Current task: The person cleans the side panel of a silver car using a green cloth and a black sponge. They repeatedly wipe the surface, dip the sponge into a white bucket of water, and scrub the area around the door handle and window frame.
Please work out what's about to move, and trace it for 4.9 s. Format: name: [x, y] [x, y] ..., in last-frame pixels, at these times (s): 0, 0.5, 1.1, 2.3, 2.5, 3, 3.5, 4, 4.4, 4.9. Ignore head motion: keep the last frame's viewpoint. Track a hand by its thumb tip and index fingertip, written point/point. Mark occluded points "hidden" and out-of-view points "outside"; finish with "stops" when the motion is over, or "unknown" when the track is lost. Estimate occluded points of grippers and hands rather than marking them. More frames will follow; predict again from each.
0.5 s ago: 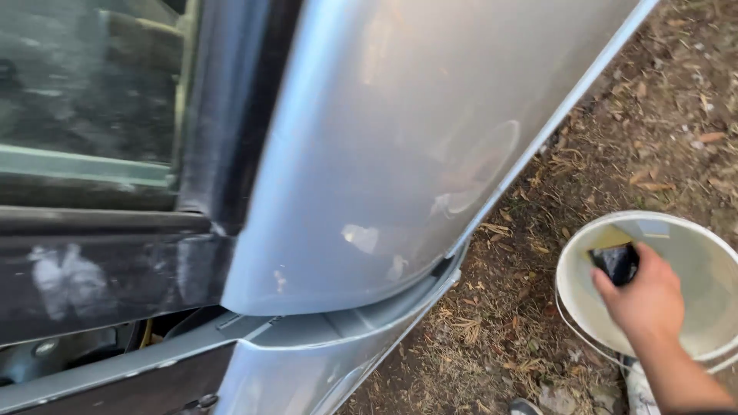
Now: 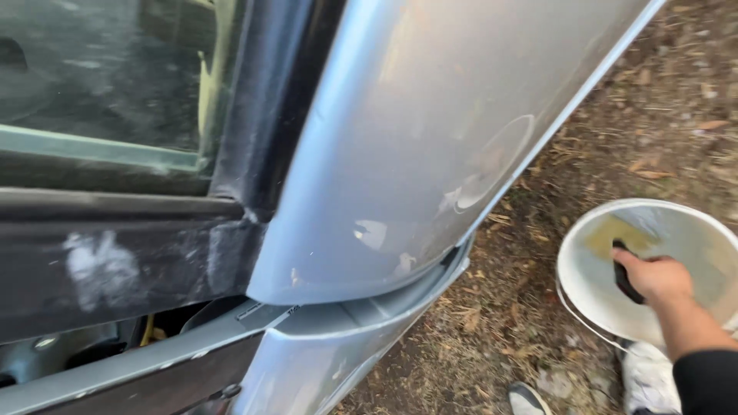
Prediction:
black sponge block: [626, 274] [507, 366] [384, 343] [363, 375] [369, 368] [366, 346] [373, 351] [366, 368] [376, 343] [377, 349]
silver front car door: hidden [290, 366] [234, 405] [216, 411] [226, 404] [227, 399] [232, 394] [228, 398] [249, 390] [234, 410]
right hand: [614, 264]/[643, 275] [481, 397]/[554, 344] [346, 380]/[389, 334] [327, 392]/[373, 346] [331, 389]/[375, 346] [324, 393]/[371, 347] [327, 391]/[375, 350] [322, 392]/[361, 351] [334, 391]/[380, 347] [334, 396]/[379, 349]

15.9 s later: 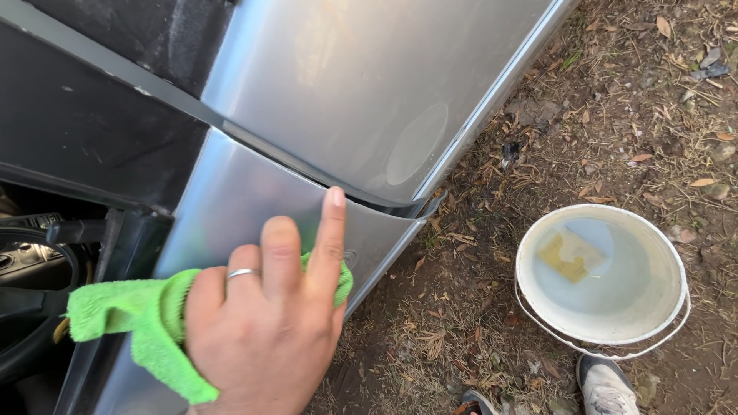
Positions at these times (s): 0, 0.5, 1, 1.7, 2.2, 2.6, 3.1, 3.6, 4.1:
black sponge block: hidden hidden [479, 372] [628, 277] [623, 269] [661, 283] [676, 244] [687, 240] [334, 115]
green cloth: [156, 323] [140, 316] [37, 309] [21, 254] [10, 216] outside outside [3, 196] [37, 197]
silver front car door: [225, 231] [225, 231] [211, 262] [210, 218] [210, 186] [158, 229] [155, 232] [153, 221] [157, 244]
left hand: [327, 268]/[329, 194] [319, 264]/[314, 183] [108, 307]/[11, 236] unknown

